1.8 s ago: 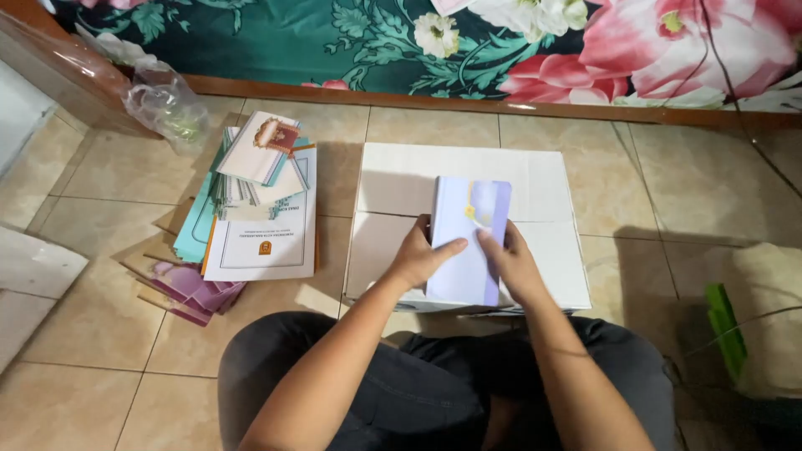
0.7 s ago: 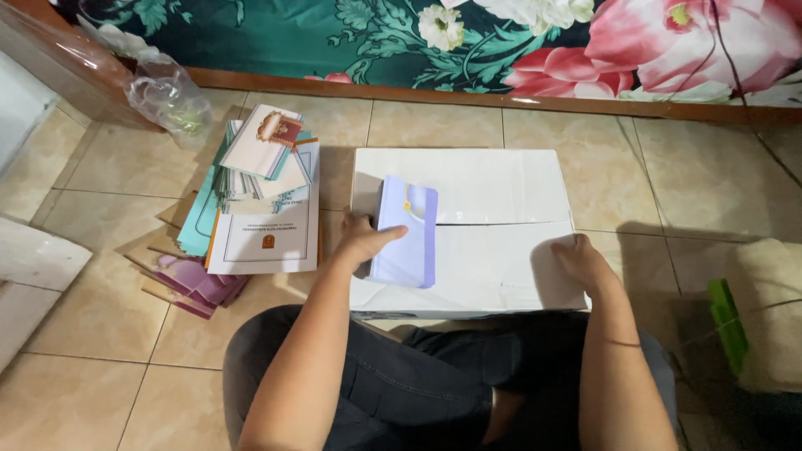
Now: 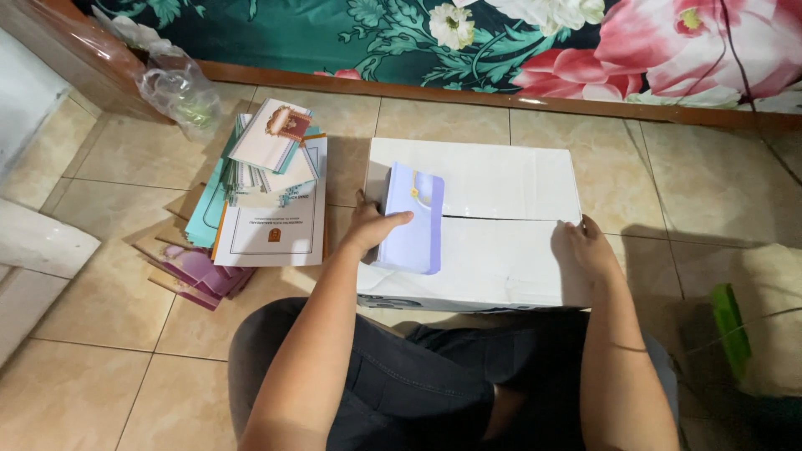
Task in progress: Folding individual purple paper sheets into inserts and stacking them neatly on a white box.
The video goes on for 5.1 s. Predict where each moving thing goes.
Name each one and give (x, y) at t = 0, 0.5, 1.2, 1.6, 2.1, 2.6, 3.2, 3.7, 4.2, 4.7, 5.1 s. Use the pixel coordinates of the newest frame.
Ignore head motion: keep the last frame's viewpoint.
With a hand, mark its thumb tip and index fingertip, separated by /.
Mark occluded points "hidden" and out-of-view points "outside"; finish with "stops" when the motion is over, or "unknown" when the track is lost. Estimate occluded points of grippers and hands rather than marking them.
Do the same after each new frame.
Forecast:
thick stack of purple cards: (412, 219) (416, 218) (417, 218) (415, 217) (431, 214) (433, 228) (442, 221) (449, 226) (423, 210) (291, 220) (291, 229)
left hand: (413, 216)/(370, 201) (416, 214)/(367, 199) (416, 213)/(380, 208) (417, 212)/(375, 204) (420, 235)/(410, 196) (396, 248)/(389, 194) (410, 235)/(395, 199) (411, 241)/(393, 201) (386, 217)/(363, 176) (269, 226)/(250, 226) (256, 235)/(233, 219)
right hand: (568, 221)/(582, 218) (519, 226)/(531, 205) (468, 244)/(483, 222) (448, 244)/(449, 226) (457, 242)/(483, 207) (453, 253)/(468, 220) (460, 247)/(485, 216) (468, 260)/(488, 225) (447, 235)/(466, 219) (301, 222)/(315, 215) (315, 229)/(330, 224)

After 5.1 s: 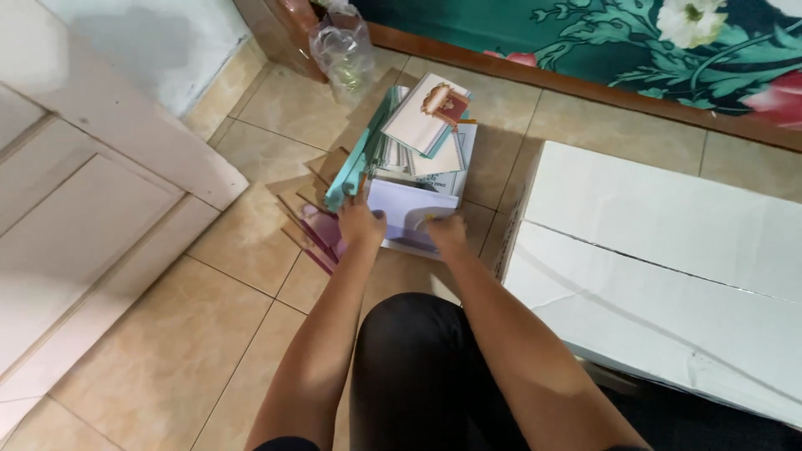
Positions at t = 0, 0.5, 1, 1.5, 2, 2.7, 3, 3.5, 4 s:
thin stack of purple cards: hidden hidden hidden hidden (539, 173) (542, 251) (544, 253) (544, 249) (542, 257)
left hand: (380, 214)/(364, 192) (384, 219)/(362, 199) (384, 220)/(361, 211) (384, 222)/(356, 210) (517, 198)/(508, 193) (525, 257)/(502, 239) (516, 253)/(496, 238) (512, 249)/(514, 230) (509, 245)/(514, 231)
right hand: (432, 219)/(447, 217) (431, 223)/(446, 193) (431, 222)/(444, 200) (429, 223)/(438, 201) (564, 215)/(563, 203) (630, 320)/(638, 304) (559, 306)/(569, 286) (500, 286)/(542, 275) (520, 282)/(543, 282)

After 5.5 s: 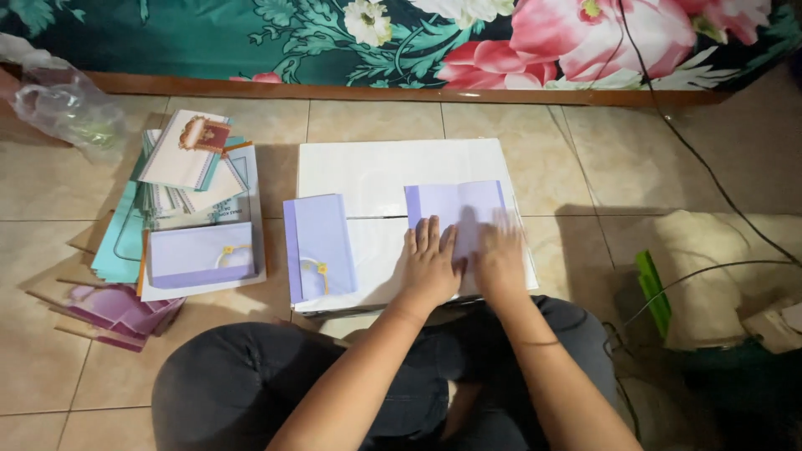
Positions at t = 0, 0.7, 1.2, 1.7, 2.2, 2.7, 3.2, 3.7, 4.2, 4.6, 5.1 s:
folded purple paper sheet: hidden hidden hidden hidden hidden hidden hidden hidden (311, 242) (360, 237) (456, 230)
left hand: (466, 264)/(452, 229) (453, 260)/(443, 229) (448, 280)/(445, 251) (423, 280)/(424, 267) (295, 261)/(288, 256) (295, 254)/(290, 253) (289, 254)/(292, 249) (290, 249)/(288, 248) (292, 245)/(291, 244) (335, 232)/(332, 224) (408, 228)/(399, 209)
right hand: (472, 251)/(482, 228) (464, 259)/(461, 225) (451, 228)/(454, 198) (453, 263)/(456, 230) (387, 272)/(379, 257) (305, 266)/(340, 243) (311, 258)/(329, 249) (327, 265)/(351, 238) (308, 280)/(335, 247) (384, 238)/(385, 233) (495, 233)/(505, 221)

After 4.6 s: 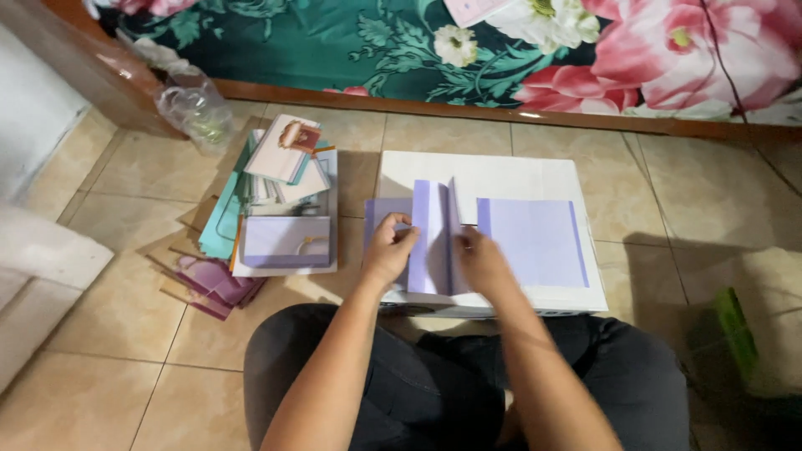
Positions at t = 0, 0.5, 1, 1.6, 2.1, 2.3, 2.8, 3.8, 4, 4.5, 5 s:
folded purple paper sheet: (441, 238) (531, 245) stops
left hand: (415, 232)/(412, 225) (481, 237)/(474, 218) (539, 272)/(527, 233) (524, 267)/(516, 236) (519, 258)/(510, 231) (519, 258)/(511, 233) (514, 260)/(508, 234) (368, 248)/(368, 246) (365, 249)/(367, 246) (364, 246)/(369, 243) (378, 241)/(372, 235)
right hand: (460, 244)/(460, 239) (569, 253)/(580, 242) (569, 260)/(584, 242) (521, 253)/(523, 224) (527, 294)/(530, 259) (527, 288)/(526, 262) (521, 278)/(526, 245) (375, 276)/(415, 237) (381, 269)/(416, 242) (378, 273)/(411, 239) (399, 263)/(405, 260)

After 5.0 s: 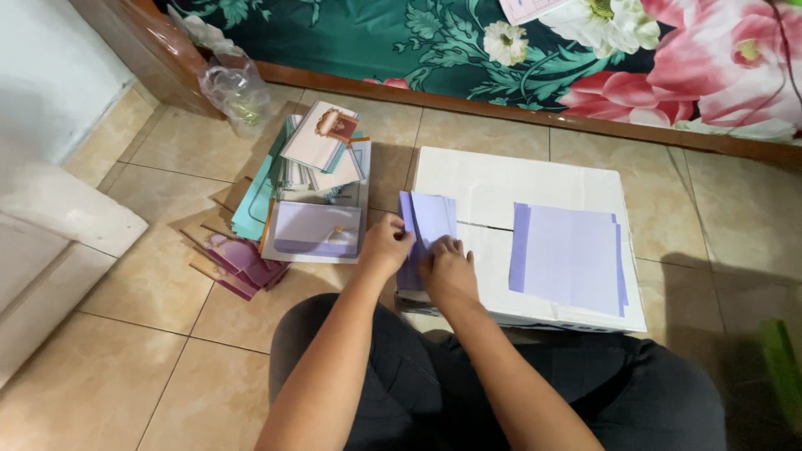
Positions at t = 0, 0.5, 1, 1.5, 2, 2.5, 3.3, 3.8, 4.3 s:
folded purple paper sheet: (426, 231) (538, 247) (563, 261) (560, 260) (560, 257) (565, 258) (569, 261) (563, 257) (563, 257)
left hand: (408, 235)/(401, 228) (481, 212)/(475, 229) (518, 260)/(509, 227) (527, 271)/(545, 257) (549, 280)/(543, 248) (544, 273)/(533, 240) (533, 276)/(527, 247) (380, 240)/(380, 237) (394, 243)/(393, 231)
right hand: (426, 259)/(431, 256) (600, 269)/(597, 270) (616, 284)/(619, 289) (608, 292)/(629, 278) (549, 238)/(562, 211) (549, 291)/(560, 257) (564, 297)/(565, 277) (421, 264)/(436, 248) (402, 263)/(431, 246)

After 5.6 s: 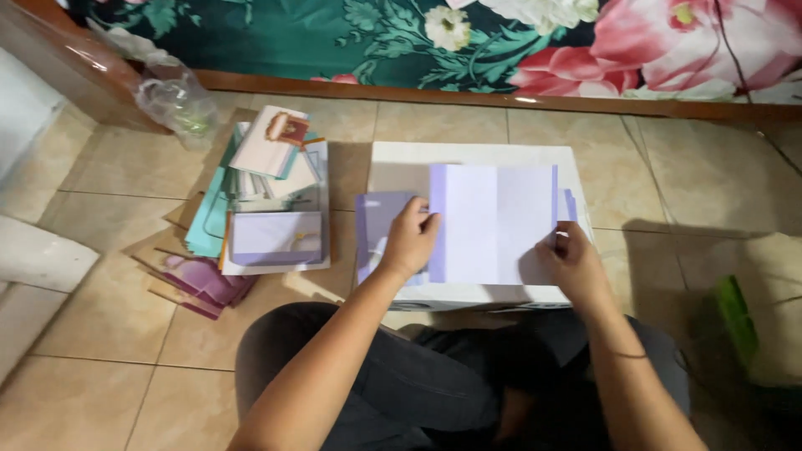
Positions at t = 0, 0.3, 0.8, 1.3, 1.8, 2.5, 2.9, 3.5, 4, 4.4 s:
folded purple paper sheet: (495, 224) (532, 237) (530, 240) (530, 242) (527, 238) (529, 238) (530, 237) (530, 233) (527, 234) (534, 239)
left hand: (439, 219)/(433, 212) (482, 227)/(476, 213) (481, 234)/(473, 214) (527, 276)/(522, 235) (520, 276)/(515, 237) (521, 266)/(515, 233) (520, 267)/(514, 235) (516, 261)/(508, 228) (513, 255)/(507, 226) (381, 236)/(382, 220)
right hand: (542, 249)/(550, 229) (581, 257)/(588, 238) (576, 261)/(586, 239) (577, 261)/(585, 238) (575, 259)/(584, 237) (572, 262)/(586, 237) (518, 226)/(525, 196) (520, 255)/(522, 224) (523, 275)/(524, 241) (504, 272)/(514, 242)

